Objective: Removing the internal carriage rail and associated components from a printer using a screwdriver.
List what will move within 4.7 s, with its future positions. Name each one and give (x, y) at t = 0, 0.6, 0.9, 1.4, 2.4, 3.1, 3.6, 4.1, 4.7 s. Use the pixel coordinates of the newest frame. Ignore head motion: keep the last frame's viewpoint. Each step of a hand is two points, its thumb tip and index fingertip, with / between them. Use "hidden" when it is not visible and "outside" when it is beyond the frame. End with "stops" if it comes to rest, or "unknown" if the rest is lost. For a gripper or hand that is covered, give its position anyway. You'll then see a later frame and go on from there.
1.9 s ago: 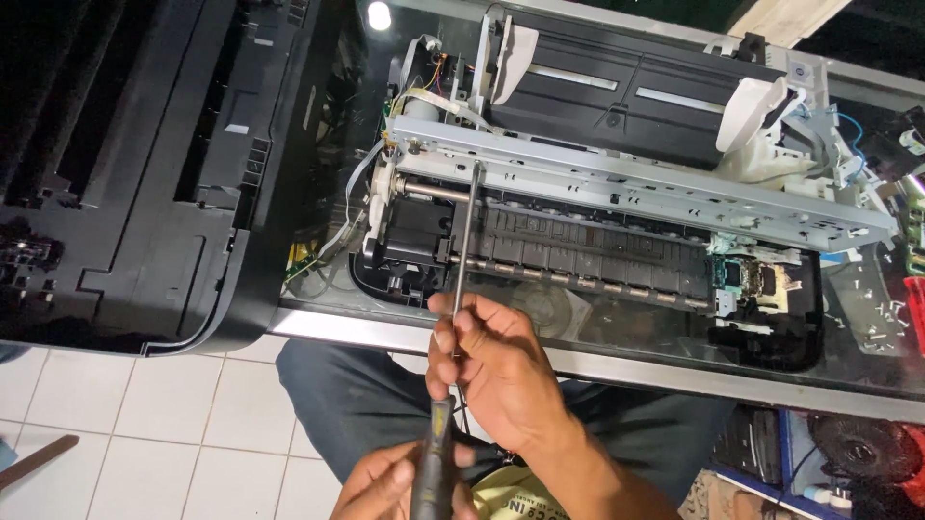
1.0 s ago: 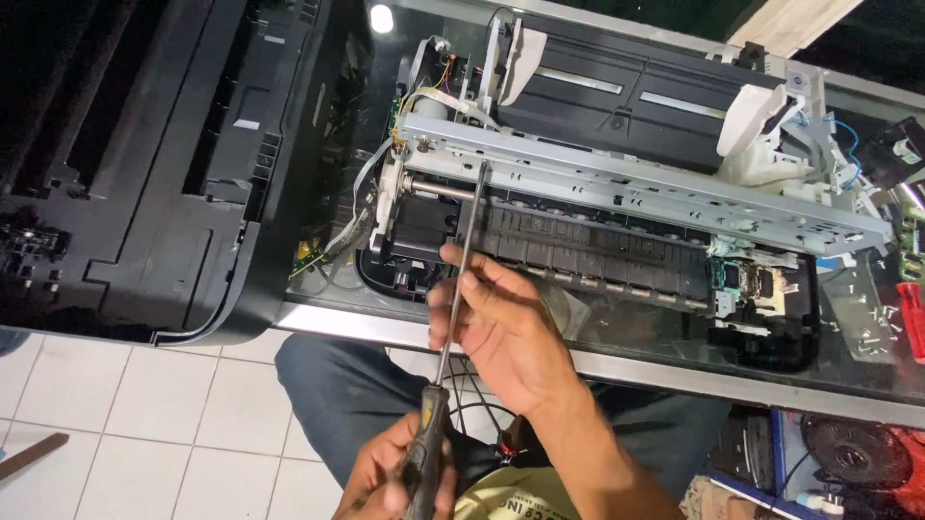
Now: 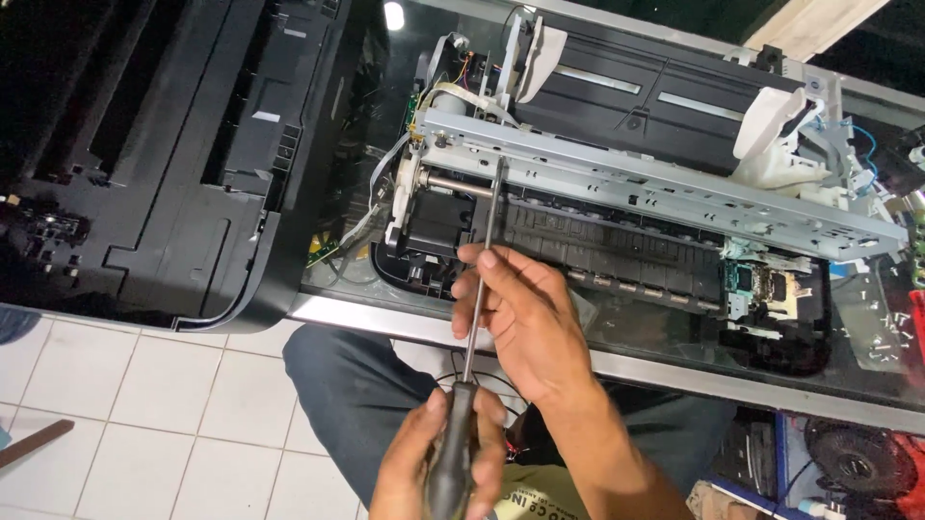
long screwdriver with black and yellow handle: (470, 351) (470, 352) (469, 350) (468, 351) (461, 351) (479, 352) (458, 351) (439, 344) (443, 339)
left hand: (438, 391)/(505, 412) (467, 408)/(488, 420) (430, 436)/(493, 438) (430, 414)/(519, 444) (419, 466)/(479, 448) (454, 454)/(512, 462) (432, 451)/(466, 469) (396, 425)/(417, 455) (414, 411)/(429, 448)
right hand: (485, 260)/(458, 257) (482, 255)/(461, 247) (490, 252)/(466, 235) (485, 260)/(456, 253) (483, 272)/(459, 249) (486, 277)/(469, 270) (480, 275)/(448, 257) (516, 174)/(543, 120) (538, 174)/(544, 135)

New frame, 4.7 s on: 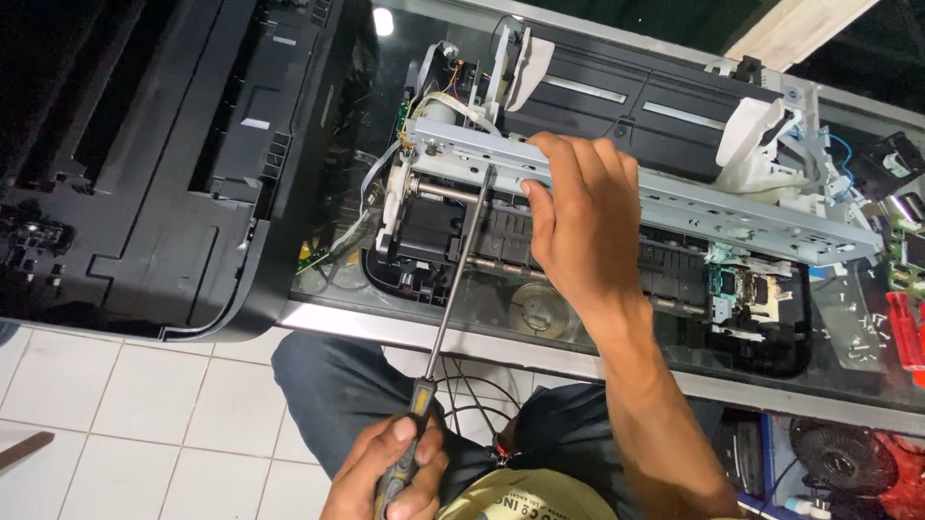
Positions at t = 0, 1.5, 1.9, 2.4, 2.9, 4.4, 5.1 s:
long screwdriver with black and yellow handle: (437, 347) (837, 361) (849, 369) (843, 358) (850, 351) (862, 384) (870, 392)
left hand: (408, 419)/(423, 456) (444, 309)/(394, 268) (449, 272)/(378, 232) (447, 275)/(387, 237) (453, 290)/(389, 244) (591, 251)/(564, 199) (613, 291)/(582, 226)
right hand: (530, 183)/(536, 145) (784, 362)/(786, 350) (740, 369)/(821, 341) (734, 367)/(828, 333) (747, 367)/(832, 327) (769, 364)/(846, 333) (809, 361)/(856, 345)

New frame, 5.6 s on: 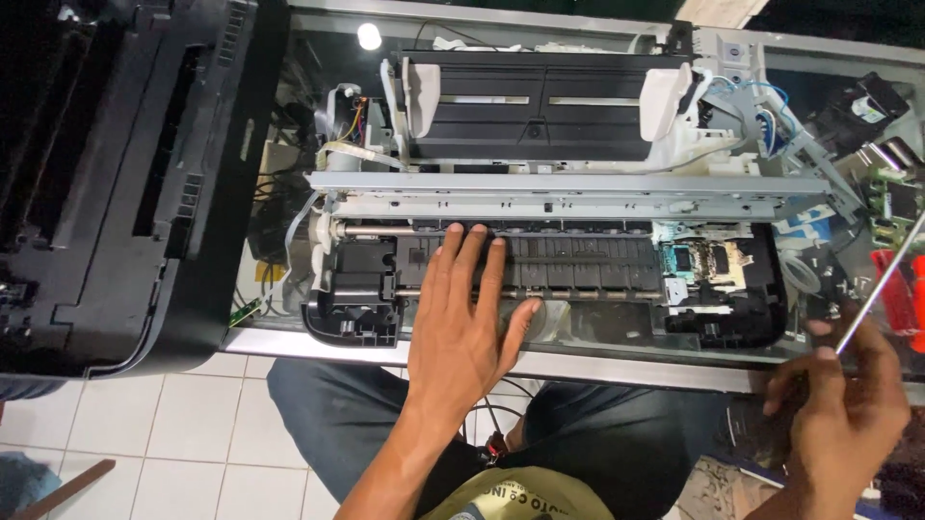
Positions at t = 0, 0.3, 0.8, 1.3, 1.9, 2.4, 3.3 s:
long screwdriver with black and yellow handle: (846, 339) (868, 336) (829, 315) (794, 321) (790, 328) (801, 335) (809, 328)
left hand: (537, 301)/(499, 244) (539, 307)/(506, 264) (527, 300)/(524, 287) (523, 295)/(517, 287) (525, 301)/(513, 288) (526, 301)/(514, 291) (691, 294)/(678, 259)
right hand: (826, 344)/(834, 317) (833, 359)/(866, 307) (813, 331)/(852, 278) (789, 333)/(802, 271) (786, 345)/(788, 274) (786, 344)/(799, 280) (758, 106)/(748, 6)

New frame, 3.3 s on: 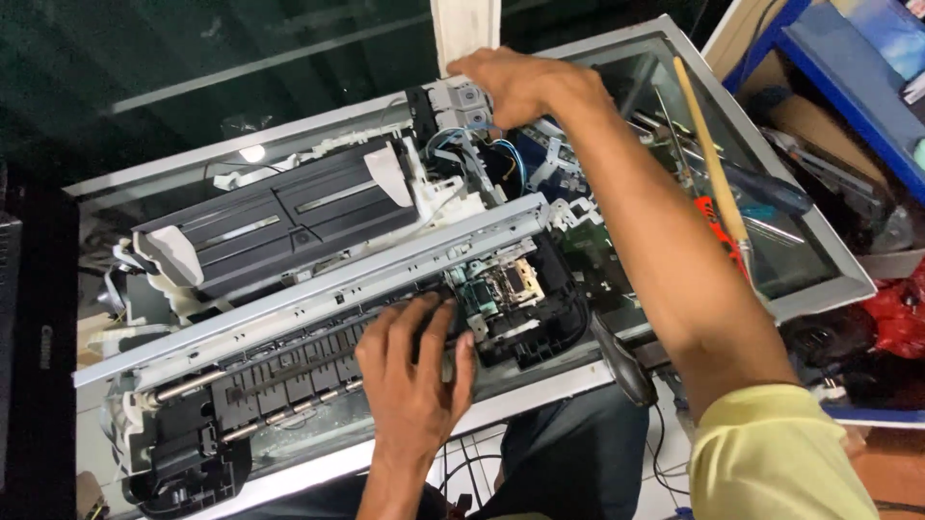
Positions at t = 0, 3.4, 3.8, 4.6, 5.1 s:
black and grey printhead carriage: (455, 104) (761, 121) (583, 267) (503, 311) (420, 351)
white ribbon cable with plastic guide: hidden (204, 150) (198, 384) (228, 404) (281, 409)
left hand: (471, 334)/(447, 308) (209, 195)/(90, 158) (214, 406)/(201, 356) (244, 419)/(241, 357) (266, 415)/(264, 360)
right hand: (498, 136)/(450, 63) (647, 170)/(782, 112) (552, 310)/(603, 245) (483, 329)/(556, 277) (313, 441)/(299, 393)

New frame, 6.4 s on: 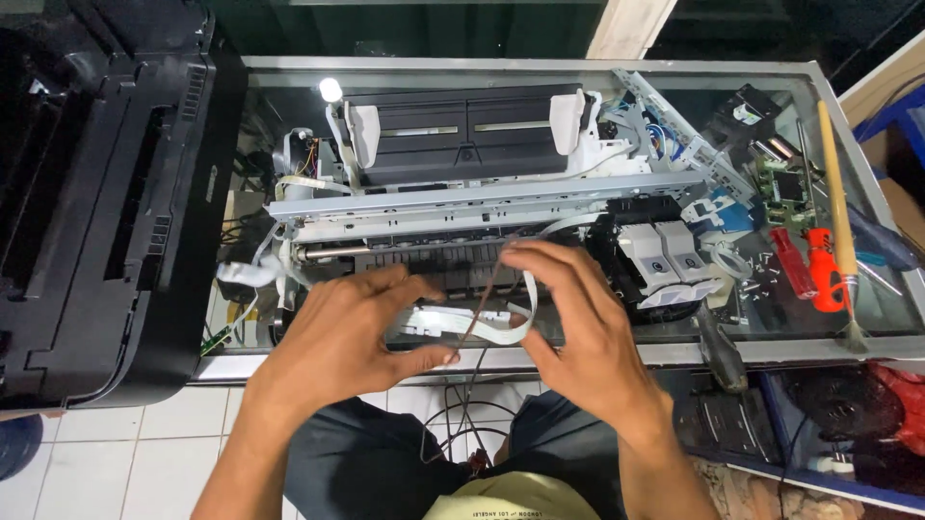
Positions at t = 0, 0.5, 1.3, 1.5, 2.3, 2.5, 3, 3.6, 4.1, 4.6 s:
white ribbon cable with plastic guide: (445, 321) (458, 363) (499, 349) (504, 335) (570, 289) (579, 287) (598, 285) (579, 299) (559, 320) (538, 308)
left hand: (451, 351)/(436, 290) (452, 393)/(431, 333) (490, 405)/(473, 319) (516, 398)/(488, 357) (377, 232)/(379, 223) (339, 197)/(356, 190) (321, 218)/(336, 198) (507, 303)/(506, 290) (482, 291)/(472, 297) (497, 310)/(488, 302)
right hand: (528, 314)/(512, 258) (496, 388)/(497, 369) (519, 357)/(500, 358) (525, 344)/(518, 361) (621, 285)/(613, 310) (643, 286)/(632, 310) (666, 289)/(655, 318) (632, 307)/(617, 325) (598, 372)/(558, 356) (543, 323)/(546, 294)

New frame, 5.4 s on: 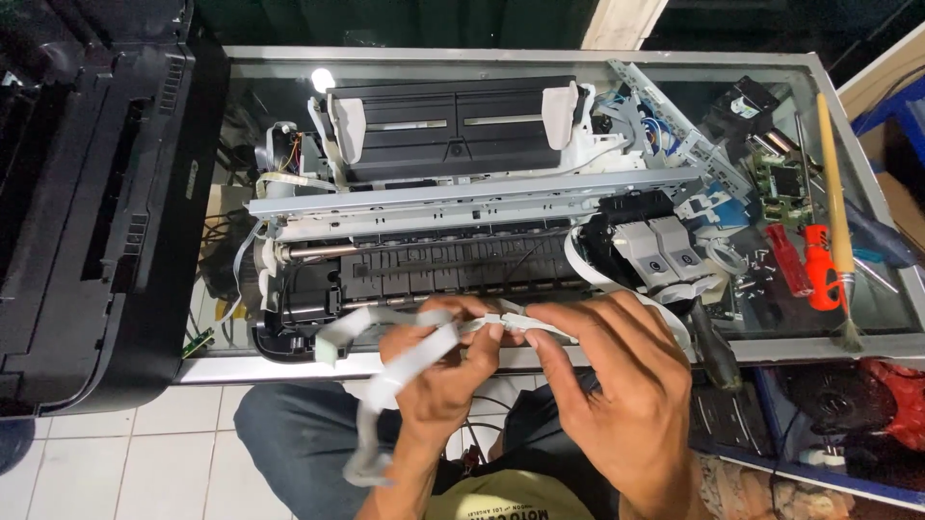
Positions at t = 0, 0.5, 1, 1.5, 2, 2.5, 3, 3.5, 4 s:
left hand: (496, 324)/(486, 317) (493, 327)/(484, 311) (503, 324)/(497, 327) (494, 321)/(491, 303) (461, 325)/(466, 344) (459, 314)/(460, 317) (449, 304)/(456, 289) (443, 313)/(466, 268) (451, 318)/(456, 295)

